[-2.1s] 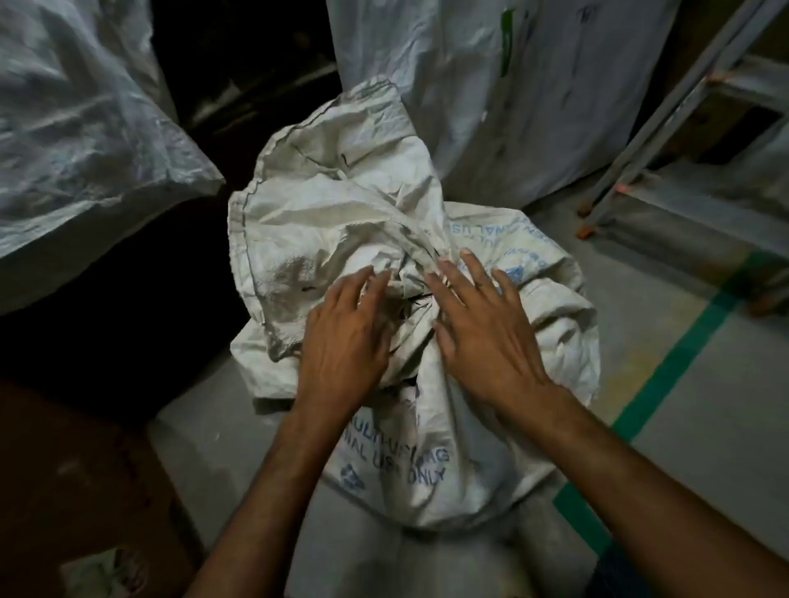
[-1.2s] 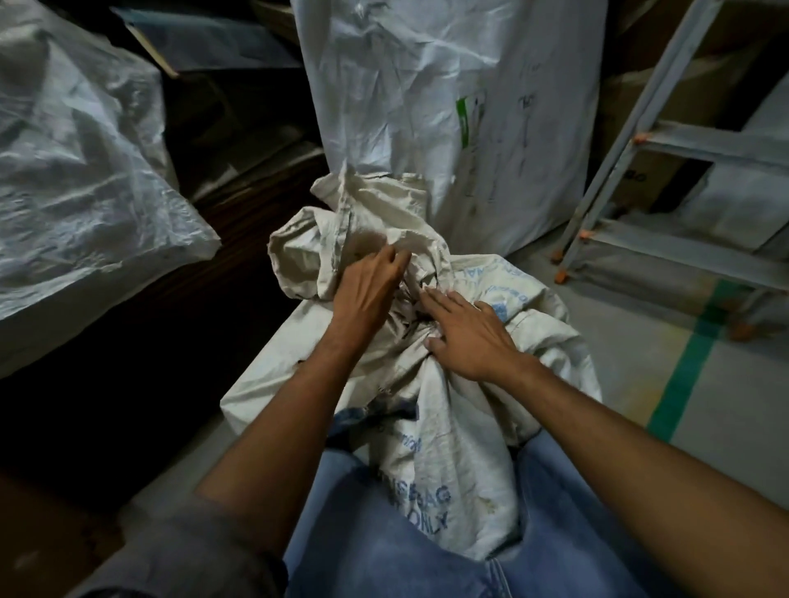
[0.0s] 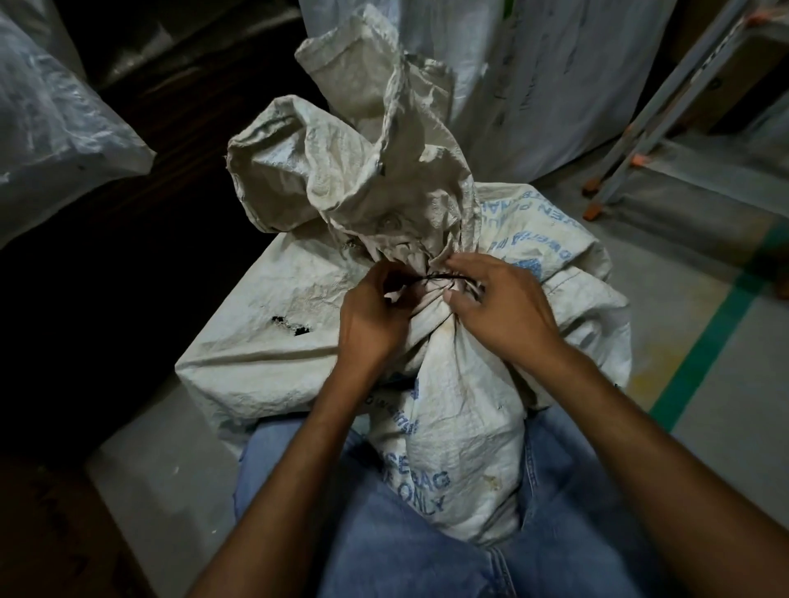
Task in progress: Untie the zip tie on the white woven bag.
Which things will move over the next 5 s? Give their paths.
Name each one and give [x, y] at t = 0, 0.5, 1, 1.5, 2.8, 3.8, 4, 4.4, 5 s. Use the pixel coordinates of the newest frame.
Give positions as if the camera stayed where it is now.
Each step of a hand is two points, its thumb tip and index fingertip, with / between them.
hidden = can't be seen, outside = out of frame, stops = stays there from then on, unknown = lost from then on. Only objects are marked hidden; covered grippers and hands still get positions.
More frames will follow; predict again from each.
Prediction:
black zip tie: [434, 277] [425, 282] [425, 288] [437, 288] [429, 287] [436, 286] [438, 287] [441, 285] [469, 277]
left hand: [423, 283]/[416, 274] [418, 283]/[419, 272] [416, 287]/[418, 281] [428, 284]/[431, 278] [426, 283]/[427, 277] [432, 284]/[430, 284] [427, 285]/[422, 287] [423, 278]/[424, 281] [428, 277]/[421, 269]
right hand: [444, 286]/[445, 260] [441, 280]/[442, 268] [440, 286]/[441, 275] [453, 279]/[447, 276] [442, 278]/[444, 268] [461, 268]/[446, 274] [449, 264]/[442, 276] [458, 275]/[459, 284] [469, 259]/[465, 270]

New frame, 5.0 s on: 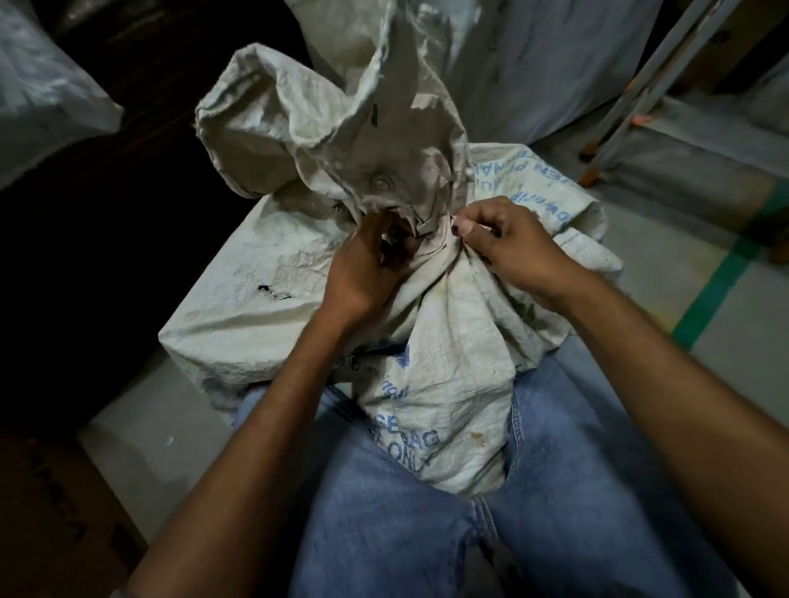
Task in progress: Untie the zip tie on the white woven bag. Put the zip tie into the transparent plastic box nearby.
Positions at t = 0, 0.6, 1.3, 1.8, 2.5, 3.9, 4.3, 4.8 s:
white woven bag with blue print: [413, 284] [390, 307] stops
black zip tie: [452, 229] [487, 166] [581, 179] [721, 68] hidden hidden hidden hidden
left hand: [415, 240]/[408, 233] [426, 207]/[424, 174] [408, 169]/[402, 126] outside unknown
right hand: [458, 220]/[454, 232] [497, 139]/[484, 157] [581, 49]/[576, 33] outside unknown

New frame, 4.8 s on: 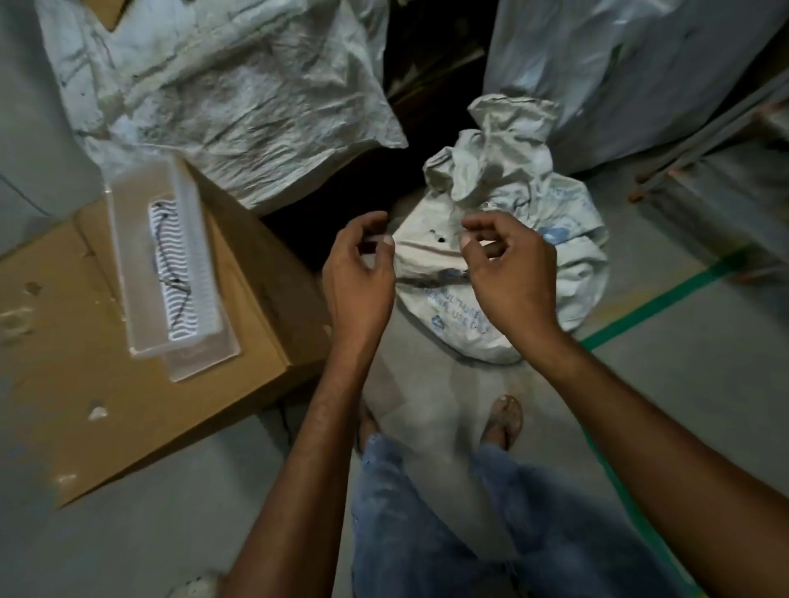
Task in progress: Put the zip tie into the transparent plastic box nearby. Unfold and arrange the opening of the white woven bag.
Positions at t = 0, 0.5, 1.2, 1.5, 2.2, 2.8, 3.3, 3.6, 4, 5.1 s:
white woven bag with blue print: [493, 216] [493, 216] [493, 216] [499, 205] [527, 209] [569, 216] [559, 228] [535, 250] [563, 250] [499, 282]
left hand: [393, 235]/[390, 214] [479, 173]/[475, 157] [482, 179]/[491, 160] [492, 182]/[515, 164] [529, 203]/[520, 167] [532, 200]/[518, 133] [546, 239]/[479, 217] [470, 229]/[461, 192] [428, 195]/[450, 148] [485, 224]/[478, 145]
right hand: [477, 235]/[472, 223] [567, 185]/[558, 164] [524, 113]/[526, 121] [517, 122]/[530, 118] [591, 210]/[607, 157] [610, 237]/[614, 254] [562, 341]/[588, 341] [528, 318]/[544, 361] [576, 400]/[615, 381] [534, 187]/[527, 166]

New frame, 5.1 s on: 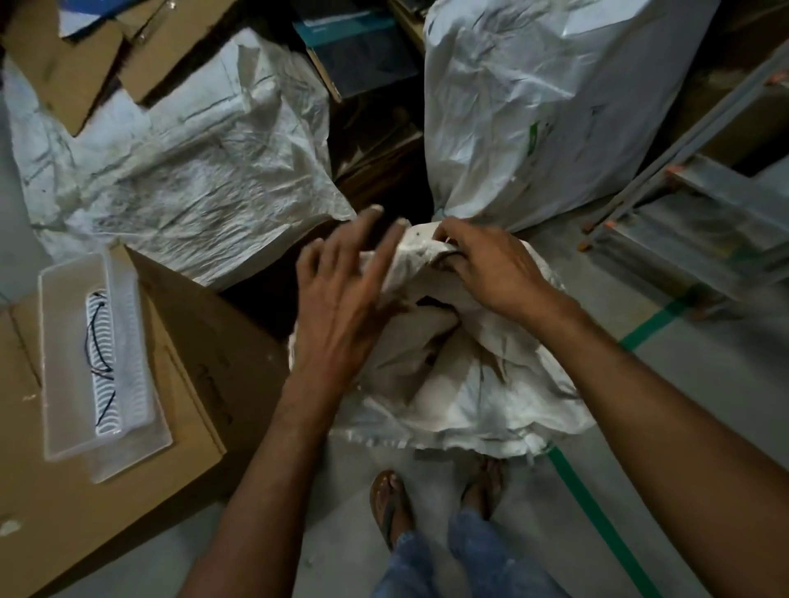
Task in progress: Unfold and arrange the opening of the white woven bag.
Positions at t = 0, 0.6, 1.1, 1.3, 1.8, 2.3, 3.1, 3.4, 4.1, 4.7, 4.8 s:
white woven bag with blue print: [438, 345] [438, 319] [454, 304] [454, 302] [450, 301] [447, 298] [458, 259] [466, 277] [463, 277] [474, 276] [475, 278]
left hand: [401, 296]/[382, 227] [393, 206]/[396, 222] [451, 233]/[437, 230] [456, 207]/[447, 225] [437, 202]/[432, 179] [452, 197]/[443, 208] [540, 267]/[498, 232] [487, 286]/[460, 254] [476, 328]/[477, 267] [498, 298]/[493, 261] [507, 317]/[502, 262]
right hand: [445, 258]/[437, 240] [469, 260]/[473, 217] [482, 236]/[494, 247] [487, 228]/[508, 223] [495, 215]/[489, 228] [474, 250]/[514, 239] [542, 210]/[526, 200] [542, 227]/[534, 237] [532, 247]/[540, 253] [524, 268]/[524, 252] [545, 261]/[547, 256]

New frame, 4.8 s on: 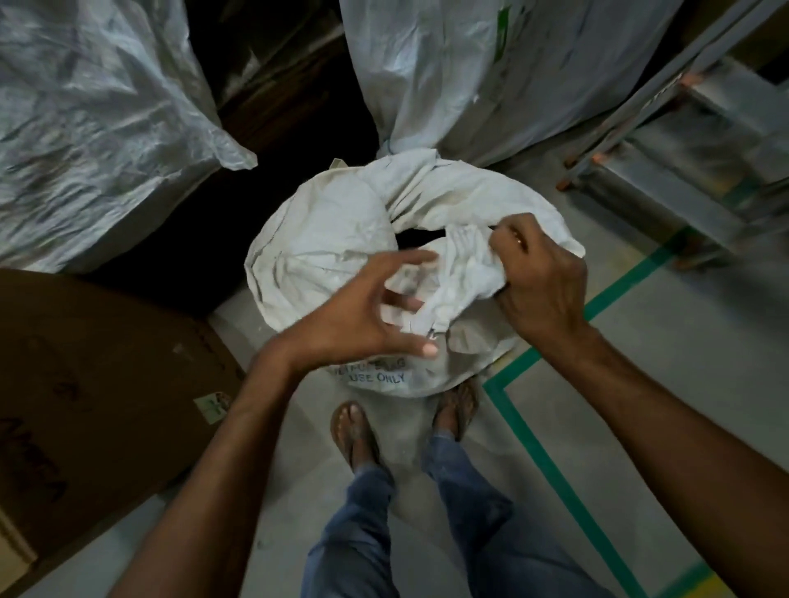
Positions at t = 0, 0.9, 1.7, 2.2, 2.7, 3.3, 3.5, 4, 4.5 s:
white woven bag with blue print: [407, 265] [427, 320] [480, 345] [445, 346] [441, 356] [422, 349] [421, 351] [430, 348] [418, 335]
left hand: [436, 349]/[433, 256] [423, 457]/[452, 362] [454, 449]/[480, 348] [391, 390]/[399, 394] [363, 387]/[370, 397] [412, 392]/[410, 384] [404, 385]/[381, 368] [445, 450]/[440, 346] [389, 397]/[401, 382]
right hand: [500, 246]/[504, 240] [570, 381]/[570, 372] [570, 406]/[561, 388] [486, 476]/[515, 361] [489, 409]/[480, 392] [481, 432]/[475, 415] [450, 454]/[450, 381] [512, 424]/[490, 397] [446, 449]/[450, 383]

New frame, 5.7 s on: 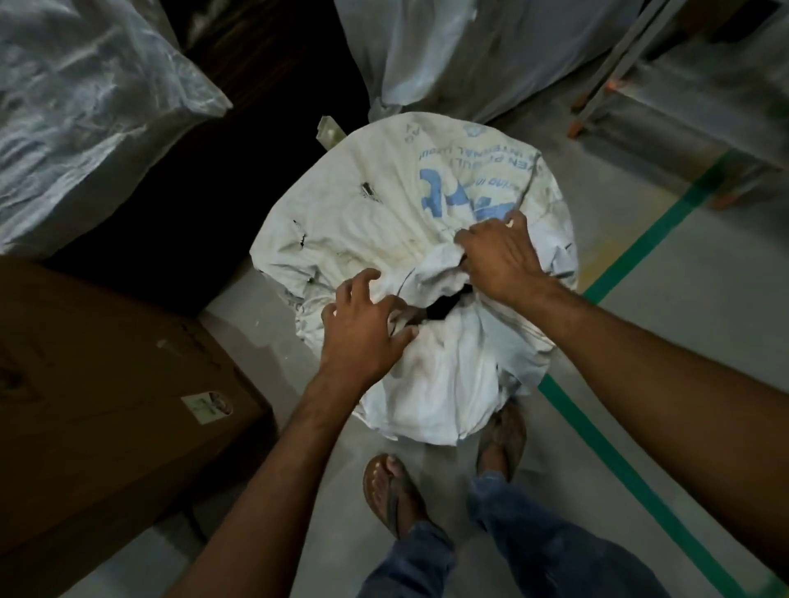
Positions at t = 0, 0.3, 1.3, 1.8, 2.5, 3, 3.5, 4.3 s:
white woven bag with blue print: [417, 271] [425, 265] [423, 253] [429, 238] [441, 217] [450, 223] [478, 223] [468, 219]
left hand: [415, 331]/[402, 299] [378, 240]/[363, 209] [386, 95]/[373, 64] [442, 106]/[440, 28] [467, 149]/[505, 62] [483, 137]/[493, 112] [554, 81]/[528, 95] [536, 186]/[573, 130]
right hand: [468, 263]/[467, 244] [465, 158]/[480, 161] [421, 90]/[445, 26] [470, 83]/[463, 100] [500, 123]/[513, 130] [513, 166]/[533, 118] [536, 172]/[558, 141] [577, 174]/[584, 152]

